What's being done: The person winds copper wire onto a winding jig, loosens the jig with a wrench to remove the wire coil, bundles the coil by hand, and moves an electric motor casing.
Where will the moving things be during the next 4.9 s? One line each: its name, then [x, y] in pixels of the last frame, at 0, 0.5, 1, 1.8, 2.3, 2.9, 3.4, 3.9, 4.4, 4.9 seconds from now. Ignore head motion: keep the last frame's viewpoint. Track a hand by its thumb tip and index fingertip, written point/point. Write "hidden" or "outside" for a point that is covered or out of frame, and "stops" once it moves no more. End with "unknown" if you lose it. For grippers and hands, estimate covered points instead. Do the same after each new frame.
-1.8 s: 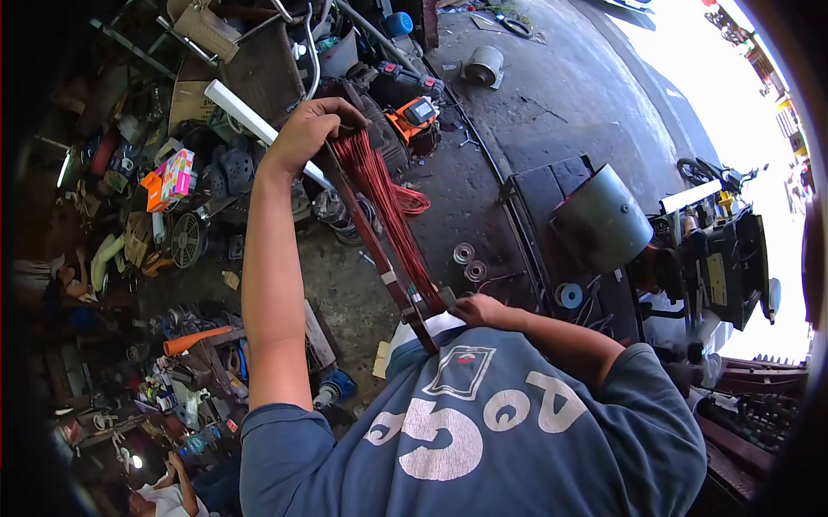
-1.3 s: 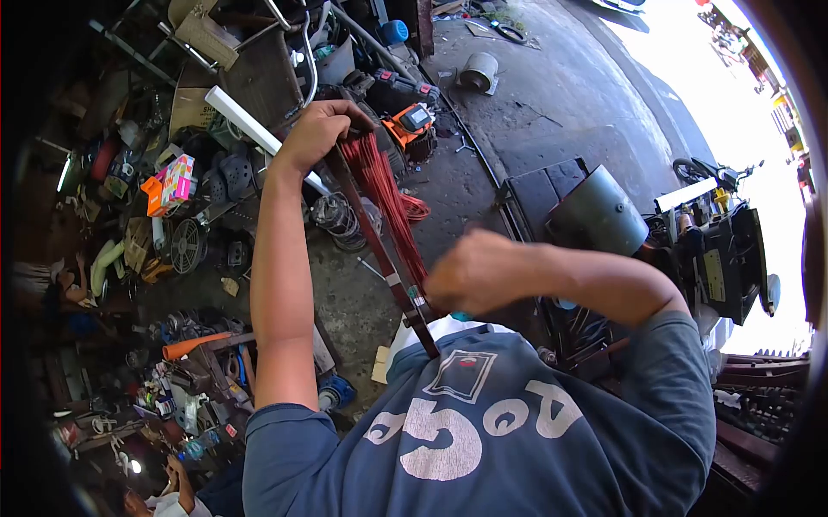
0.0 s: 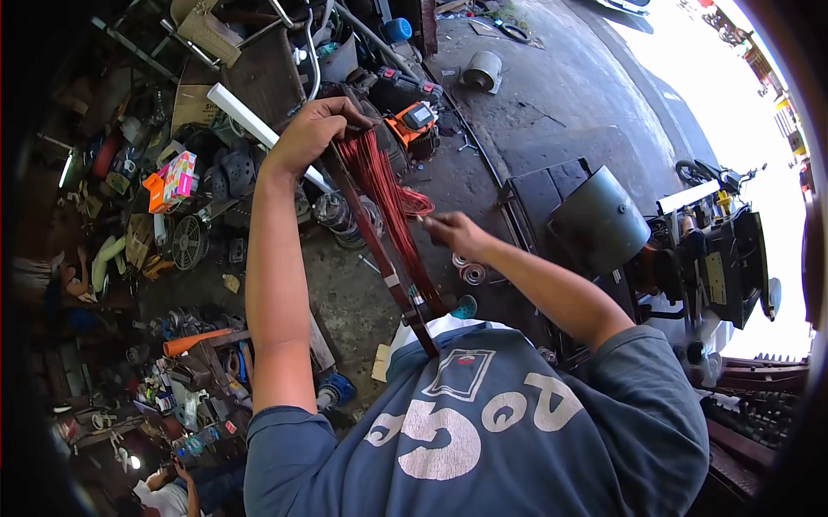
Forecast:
metal winding jig: [384, 265] [384, 260] [400, 257] [399, 259] [388, 257] [392, 263] [388, 272] [378, 265] [394, 262] [393, 265]
copper wire coil: [389, 211] [389, 211] [411, 211] [408, 209] [392, 208] [402, 215] [399, 223] [382, 215] [403, 217] [406, 215]
white wire sleeve: [422, 220] hidden hidden [414, 145] [411, 128] [406, 103] hidden hidden hidden hidden
left hand: [344, 125]/[366, 125] [340, 124]/[361, 126] [374, 112]/[391, 108] [365, 114]/[396, 118] [342, 123]/[369, 122] [353, 117]/[377, 110] [348, 128]/[383, 124] [333, 125]/[358, 127] [360, 120]/[385, 119] [355, 118]/[376, 109]
right hand: [424, 220]/[432, 240] [463, 335]/[466, 331] [392, 97]/[409, 93] [420, 145]/[418, 167] [459, 334]/[464, 330] [390, 113]/[408, 105] [383, 103]/[387, 106] [454, 324]/[452, 320] [410, 178]/[414, 165] [386, 107]/[404, 113]

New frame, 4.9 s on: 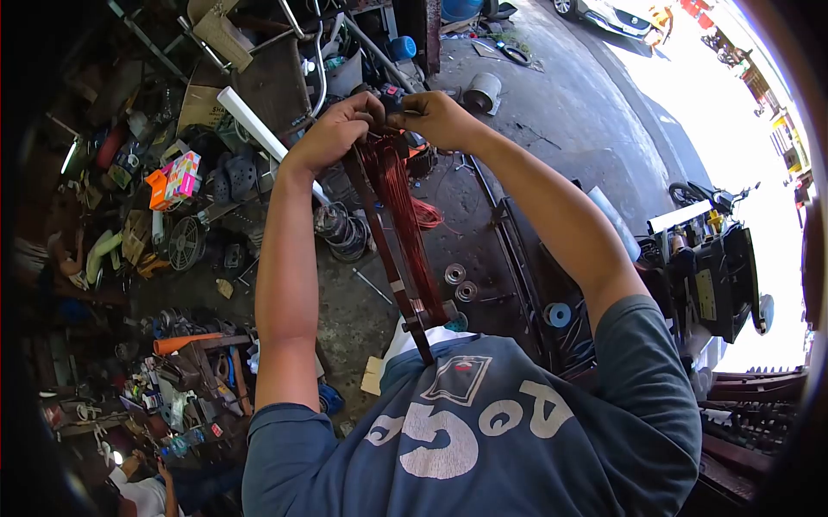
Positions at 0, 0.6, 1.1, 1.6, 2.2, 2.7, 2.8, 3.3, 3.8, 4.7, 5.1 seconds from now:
white wire sleeve: hidden hidden hidden hidden hidden [413, 197] [415, 189] [422, 144] [431, 88] hidden hidden
left hand: [363, 129]/[383, 122] [353, 137]/[378, 136] [355, 137]/[378, 140] [375, 124]/[401, 116] [373, 126]/[401, 125] [365, 128]/[392, 132] [360, 129]/[389, 131] [374, 129]/[400, 130] [383, 127]/[407, 125] [376, 134]/[407, 136] [356, 140]/[386, 141]
right hand: [392, 120]/[408, 127] [412, 238]/[414, 244] [450, 326]/[449, 318] [406, 111]/[410, 107] [390, 96]/[402, 102] [418, 199]/[415, 218] [425, 260]/[424, 266] [451, 300]/[448, 292] [414, 97]/[434, 96] [407, 117]/[409, 129] [426, 273]/[429, 279]

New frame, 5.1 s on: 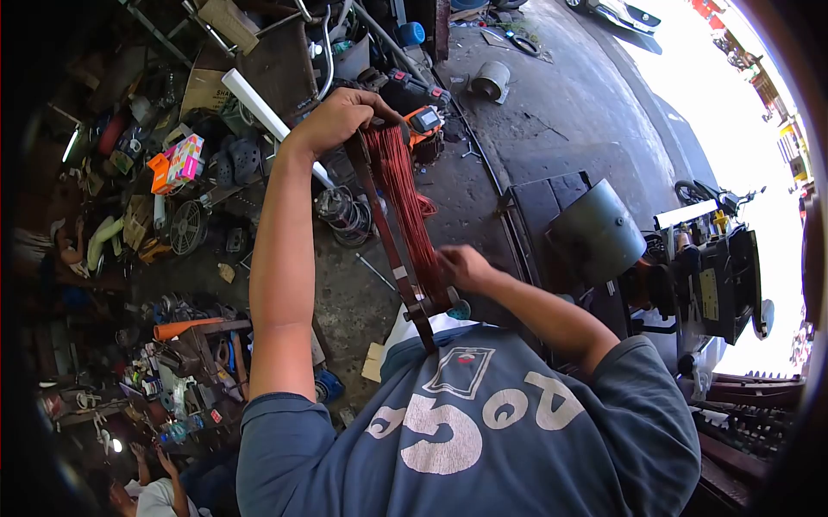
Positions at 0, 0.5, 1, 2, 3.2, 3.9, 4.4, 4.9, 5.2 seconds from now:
metal winding jig: [395, 258] [397, 257] [397, 255] [394, 250] [402, 250] [396, 249] [384, 251] [374, 259] [374, 260]
copper wire coil: [406, 209] [407, 207] [414, 209] [406, 200] [418, 204] [412, 209] [401, 208] [388, 212] [387, 211]
left hand: [367, 119]/[397, 121] [372, 118]/[398, 121] [378, 113]/[404, 111] [367, 112]/[398, 114] [403, 116]/[405, 111] [388, 117]/[394, 107] [384, 116]/[392, 101] [369, 123]/[384, 103] [353, 129]/[370, 120]
right hand: [433, 259]/[435, 265] [459, 297]/[458, 291] [403, 99]/[405, 100] [434, 242]/[441, 244] [401, 103]/[418, 102] [395, 108]/[405, 103] [391, 103]/[406, 108] [388, 95]/[381, 106] [385, 111]/[376, 120]

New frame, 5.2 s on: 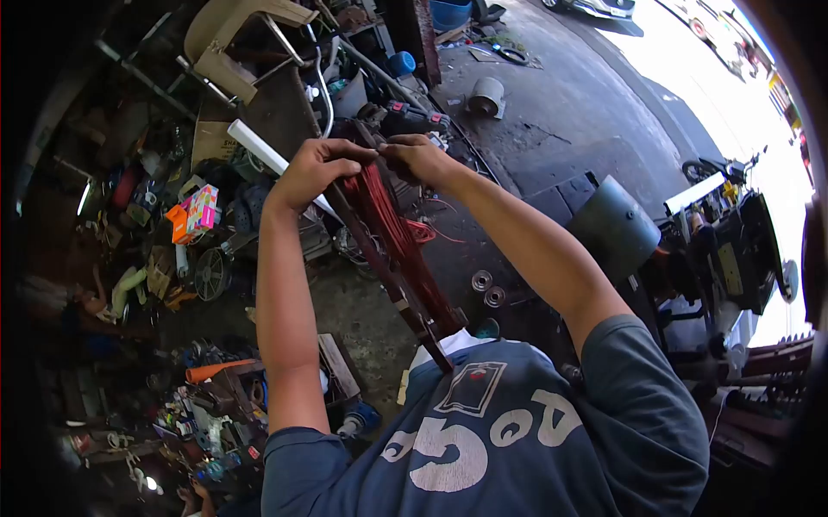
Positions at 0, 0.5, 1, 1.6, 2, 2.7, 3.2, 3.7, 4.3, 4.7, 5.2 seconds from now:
metal winding jig: [391, 287] [382, 282] [391, 273] [388, 275] [387, 274] [388, 274] [388, 278] [396, 277] [398, 277] [403, 273] [407, 273]
copper wire coil: [397, 240] [389, 244] [396, 227] [393, 227] [389, 225] [392, 236] [394, 235] [404, 238] [401, 227] [404, 228] [406, 219]
white wire sleeve: hidden [443, 298] [461, 283] [461, 273] [464, 272] [472, 269] hidden hidden hidden hidden hidden
left hand: [355, 169]/[370, 158] [333, 173]/[351, 160] [357, 154]/[366, 147] [358, 154]/[368, 145] [356, 157]/[365, 147] [357, 159]/[367, 149] [360, 159]/[370, 149] [372, 156]/[381, 147] [369, 156]/[377, 148] [371, 155]/[378, 147] [373, 147]/[380, 141]
right hand: [383, 147]/[376, 157] [448, 298]/[447, 309] [468, 281]/[470, 293] [469, 276]/[467, 277] [462, 260]/[455, 249] [388, 211]/[384, 188] [388, 228]/[375, 226] [397, 220]/[383, 229] [415, 285]/[414, 243] [438, 307]/[427, 252] [443, 308]/[436, 278]

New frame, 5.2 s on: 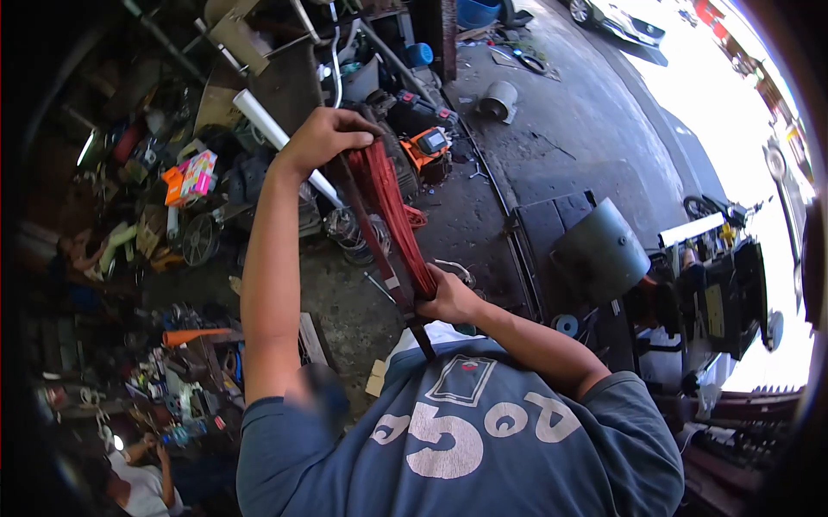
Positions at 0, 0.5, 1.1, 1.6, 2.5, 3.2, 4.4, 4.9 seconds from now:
metal winding jig: [386, 269] [456, 242] [493, 301] [459, 323] [447, 337] [447, 336] [447, 345] [456, 346]
copper wire coil: [392, 216] [466, 220] [494, 290] [462, 313] [442, 330] stops
white wire sleeve: hidden hidden [559, 301] [525, 311] [507, 321] [506, 323] [501, 327] [506, 319]
left hand: [369, 140]/[377, 134] [455, 148]/[462, 145] [472, 254]/[478, 246] [432, 287]/[437, 280] [408, 304]/[412, 297] [430, 305]/[440, 300] [442, 347]/[451, 342] [446, 351]/[459, 347]
right hand: [418, 308]/[415, 277] [470, 293]/[478, 268] [505, 329]/[514, 317] [485, 346]/[492, 334] [471, 354]/[476, 344] stops

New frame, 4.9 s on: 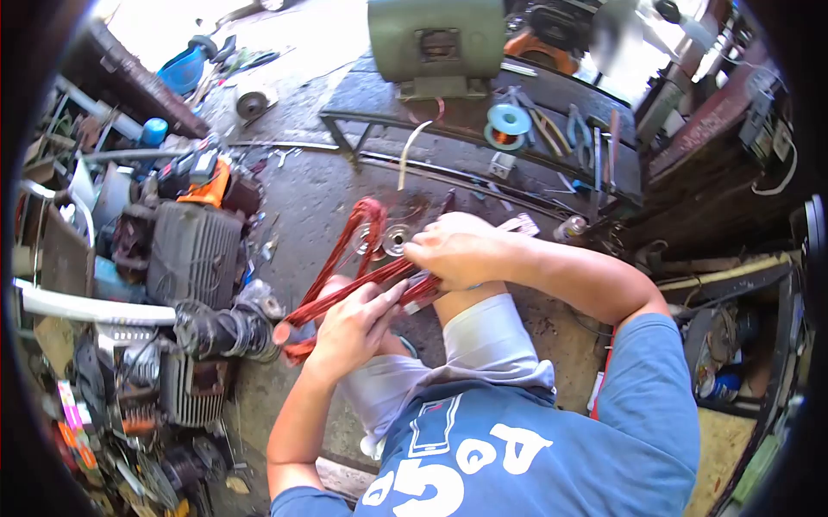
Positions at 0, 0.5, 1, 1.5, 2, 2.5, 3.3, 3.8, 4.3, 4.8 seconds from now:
metal winding jig: [401, 290] [419, 272] [443, 259] [435, 258] [439, 260] stops
copper wire coil: [356, 297] [375, 280] [387, 269] [381, 272] [386, 272] stops
blue-handled pliers: [577, 131] [577, 131] [577, 119] [579, 114] [580, 138] [571, 138] [584, 137] hidden hidden hidden
right hand: [442, 283]/[425, 256] [458, 261]/[444, 234] [573, 128]/[583, 127] [579, 135]/[589, 129] [586, 153]/[587, 148] [577, 153]/[576, 149] [595, 159]/[600, 150] [578, 136]/[577, 128] [568, 124]/[562, 116] [565, 121]/[560, 114]

